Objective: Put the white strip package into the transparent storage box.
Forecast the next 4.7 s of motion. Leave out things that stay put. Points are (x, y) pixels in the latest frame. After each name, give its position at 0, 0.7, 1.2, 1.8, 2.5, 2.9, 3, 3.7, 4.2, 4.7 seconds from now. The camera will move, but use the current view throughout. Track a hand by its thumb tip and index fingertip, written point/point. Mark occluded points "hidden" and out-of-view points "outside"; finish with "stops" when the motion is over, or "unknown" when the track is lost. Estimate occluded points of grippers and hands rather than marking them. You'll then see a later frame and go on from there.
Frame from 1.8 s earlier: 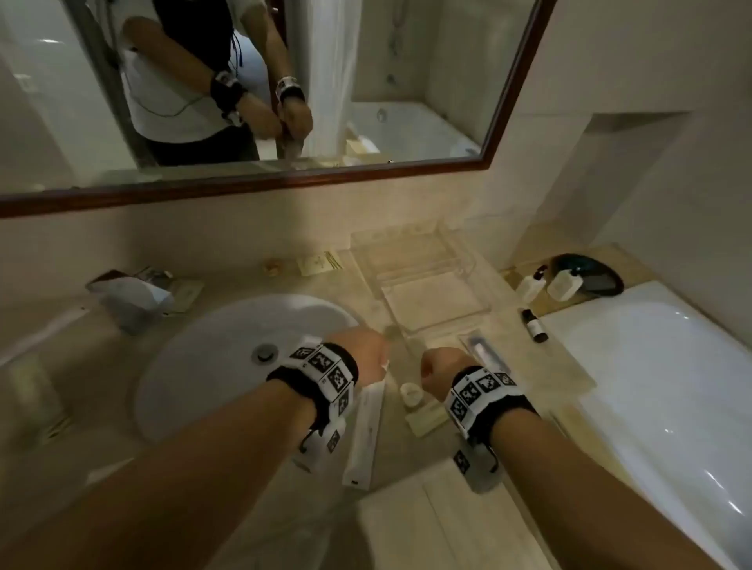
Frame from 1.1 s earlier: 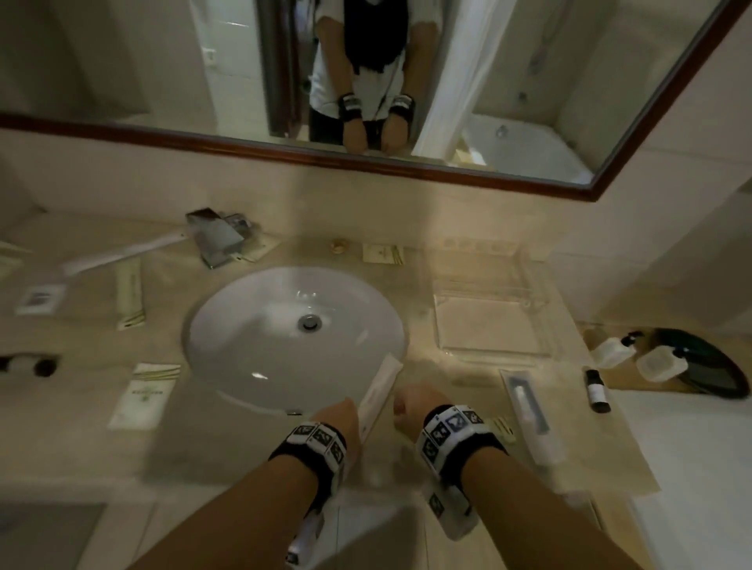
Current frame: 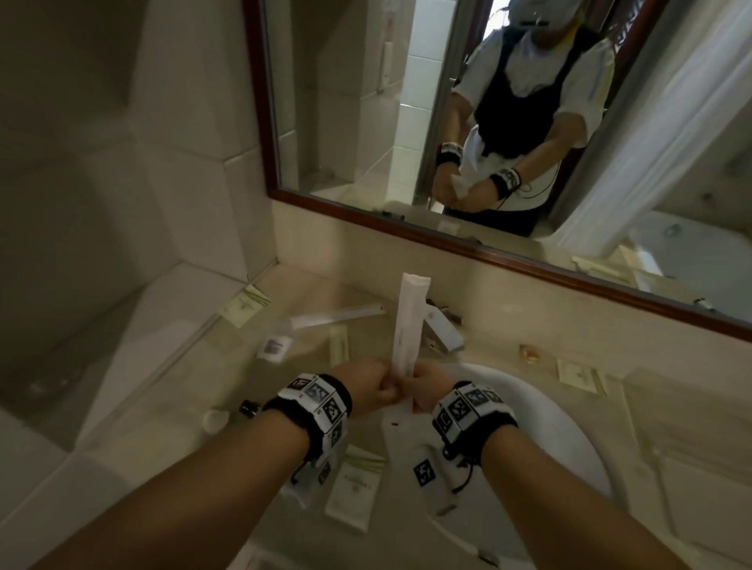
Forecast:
white strip package: (407, 347) (389, 330) (376, 332) (381, 317) (542, 345) outside outside outside outside outside
white strip package: (337, 316) (337, 316) (347, 314) (361, 284) (512, 327) outside outside outside outside outside
left hand: (401, 392)/(390, 386) (316, 329)/(318, 320) (316, 324)/(316, 316) (345, 299)/(342, 307) (505, 361)/(502, 362) (747, 460)/(738, 455) outside outside (740, 513)/(730, 502) (734, 507)/(727, 485)
right hand: (388, 381)/(389, 382) (371, 350)/(375, 352) (359, 347)/(362, 349) (364, 334)/(367, 335) (509, 364)/(505, 355) (735, 458)/(724, 460) outside outside outside outside

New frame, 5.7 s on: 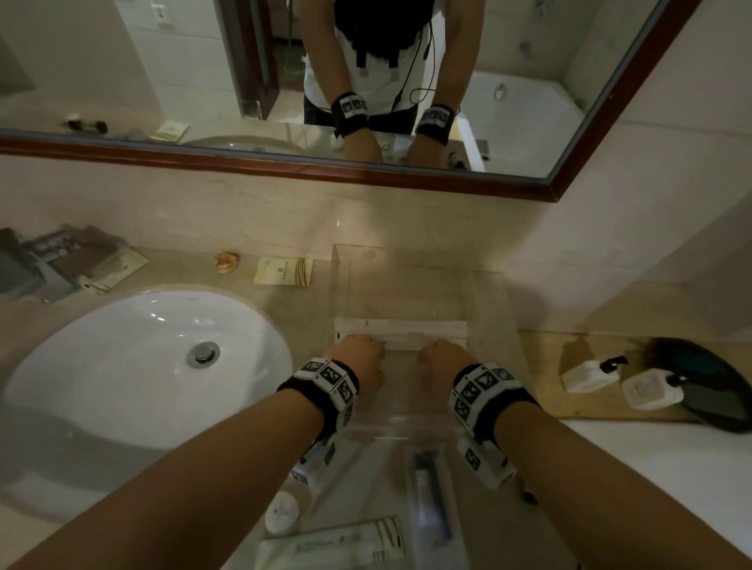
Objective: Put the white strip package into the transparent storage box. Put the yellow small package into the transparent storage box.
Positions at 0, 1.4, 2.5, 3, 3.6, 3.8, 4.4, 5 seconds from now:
long yellow packet: (331, 548) (331, 548) (363, 537) (334, 491) (32, 467) outside outside outside
left hand: (380, 370)/(378, 355) (225, 349)/(243, 316) (341, 540)/(346, 519) (339, 517)/(341, 492) (8, 496)/(35, 456) outside outside outside
right hand: (425, 376)/(424, 353) (244, 344)/(256, 329) (398, 537)/(402, 550) (333, 506)/(347, 534) outside/(8, 473) outside outside outside

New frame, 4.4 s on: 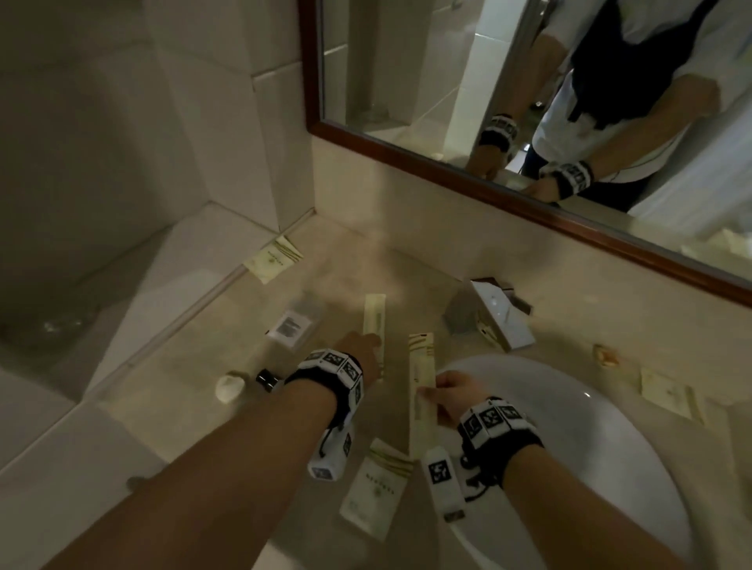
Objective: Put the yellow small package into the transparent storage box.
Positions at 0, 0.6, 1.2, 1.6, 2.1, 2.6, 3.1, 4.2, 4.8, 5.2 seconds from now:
long yellow packet: (422, 394) (424, 383) (435, 347) (531, 361) outside outside outside outside outside outside
long yellow packet: (374, 329) (377, 327) (420, 316) (528, 335) outside outside outside outside outside outside
left hand: (377, 363)/(376, 340) (376, 353)/(358, 330) (419, 342)/(427, 342) (524, 373)/(527, 378) outside outside outside outside outside outside
right hand: (418, 392)/(422, 391) (425, 380)/(425, 374) (443, 342)/(449, 350) (545, 365)/(564, 378) outside outside outside outside outside outside

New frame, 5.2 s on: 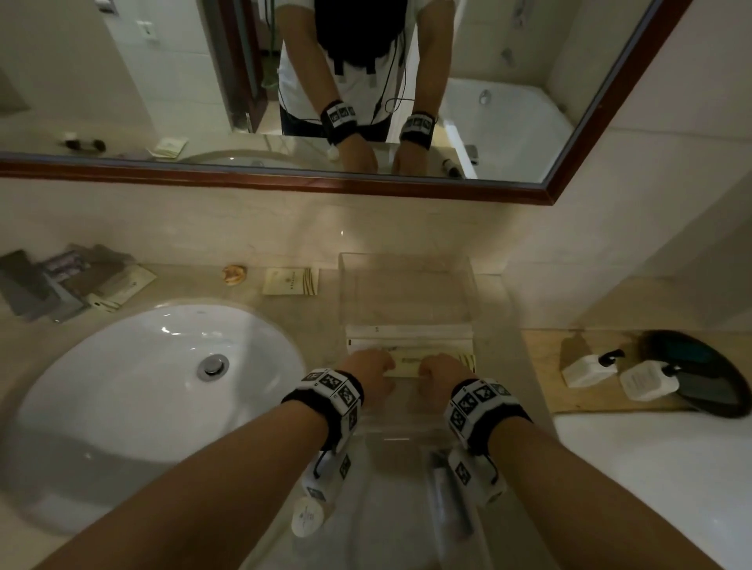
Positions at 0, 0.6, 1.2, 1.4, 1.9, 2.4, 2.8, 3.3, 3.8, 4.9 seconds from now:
long yellow packet: (419, 361) (424, 358) (436, 358) stops
small yellow packet: outside outside outside outside outside outside (10, 437) (153, 332) (194, 305) (137, 310)
small yellow packet: (290, 281) (290, 281) (290, 281) (290, 281) (290, 281) (290, 281) (290, 281) (290, 281) (288, 279) (159, 320)
left hand: (390, 377)/(390, 358) (387, 402)/(384, 376) (348, 378)/(348, 355) (287, 374)/(292, 355) (28, 457)/(52, 424) outside outside (145, 338)/(155, 331) (192, 313)/(196, 305) (141, 309)/(143, 304)
right hand: (423, 383)/(424, 373) (412, 395)/(417, 377) (349, 374)/(357, 367) (292, 370)/(307, 363) (48, 444)/(70, 426) outside (27, 452)/(56, 434) (226, 326)/(248, 311) (271, 296)/(287, 270) (148, 303)/(140, 302)

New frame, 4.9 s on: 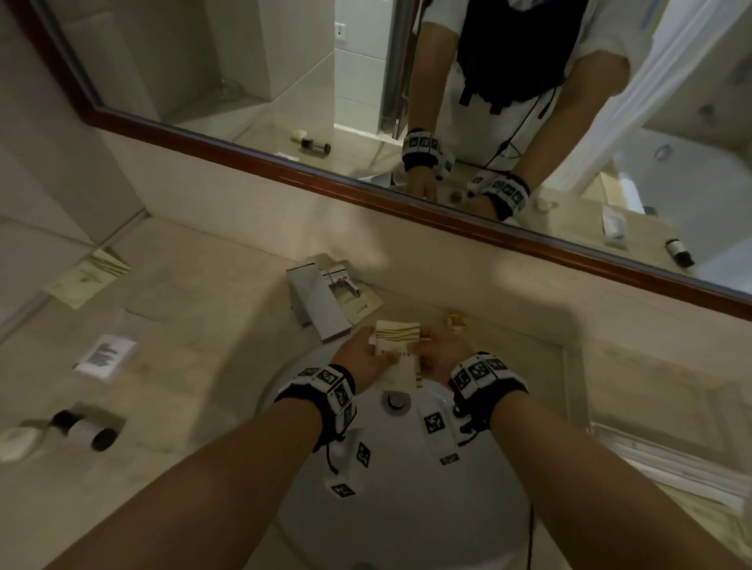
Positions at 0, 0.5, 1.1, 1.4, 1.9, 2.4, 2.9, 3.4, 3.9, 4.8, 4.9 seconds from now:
small yellow packet: (397, 350) (343, 378) (341, 391) (382, 377) (367, 356) (229, 315) (111, 295) (143, 285) (169, 302) (231, 320) (272, 352)
small yellow packet: (361, 304) (365, 308) (373, 317) (395, 343) (373, 353) hidden hidden hidden hidden hidden hidden
small yellow packet: (87, 277) (87, 277) (87, 277) (87, 277) (87, 277) (87, 277) (87, 277) (89, 271) (100, 281) (227, 303) (272, 332)
left hand: (405, 352)/(390, 339) (343, 376)/(333, 359) (345, 383)/(332, 356) (381, 379)/(376, 355) (366, 352)/(353, 321) (195, 308)/(216, 312) (50, 285)/(130, 296) (82, 312)/(89, 285) (103, 300)/(98, 282) (191, 339)/(235, 284) (251, 377)/(284, 309)
right hand: (407, 345)/(398, 341) (365, 354)/(362, 330) (381, 369)/(372, 332) (416, 353)/(408, 353) (393, 344)/(401, 332) (233, 291)/(226, 289) (72, 293)/(103, 293) (116, 284)/(134, 275) (148, 299)/(163, 292) (207, 315)/(222, 286) (254, 343)/(272, 313)

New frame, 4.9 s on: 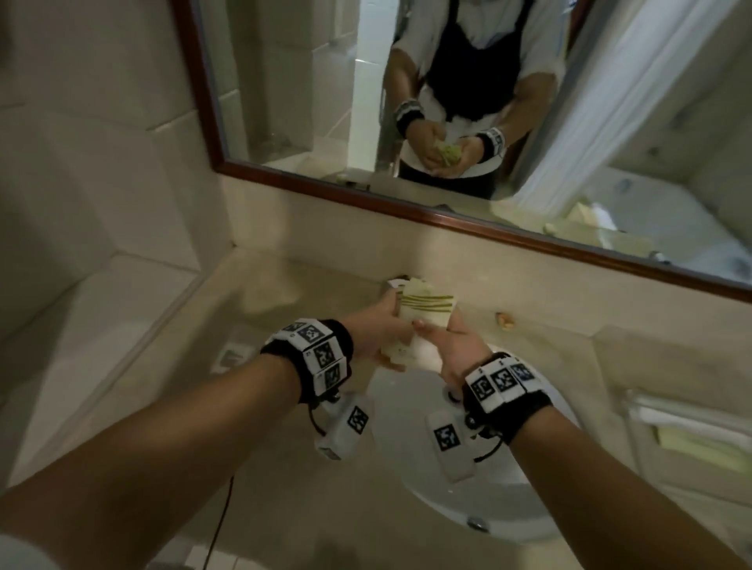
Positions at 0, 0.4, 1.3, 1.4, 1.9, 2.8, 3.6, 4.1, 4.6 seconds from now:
small yellow packet: (424, 328) (605, 431) outside (751, 540) (739, 542) (751, 483) (680, 459) (686, 462) (709, 452)
left hand: (422, 342)/(426, 298) (584, 454)/(600, 406) (718, 527)/(713, 508) (712, 529)/(709, 512) (712, 559)/(704, 515) (750, 507)/(725, 481) (668, 460)/(634, 438) (674, 470)/(654, 426) (747, 503)/(732, 482)
right hand: (412, 322)/(421, 300) (589, 439)/(608, 392) (739, 548)/(742, 519) (746, 554)/(745, 527) (729, 554)/(716, 520) (747, 496)/(744, 473) (663, 451)/(661, 453) (668, 453)/(674, 465) (739, 493)/(747, 501)

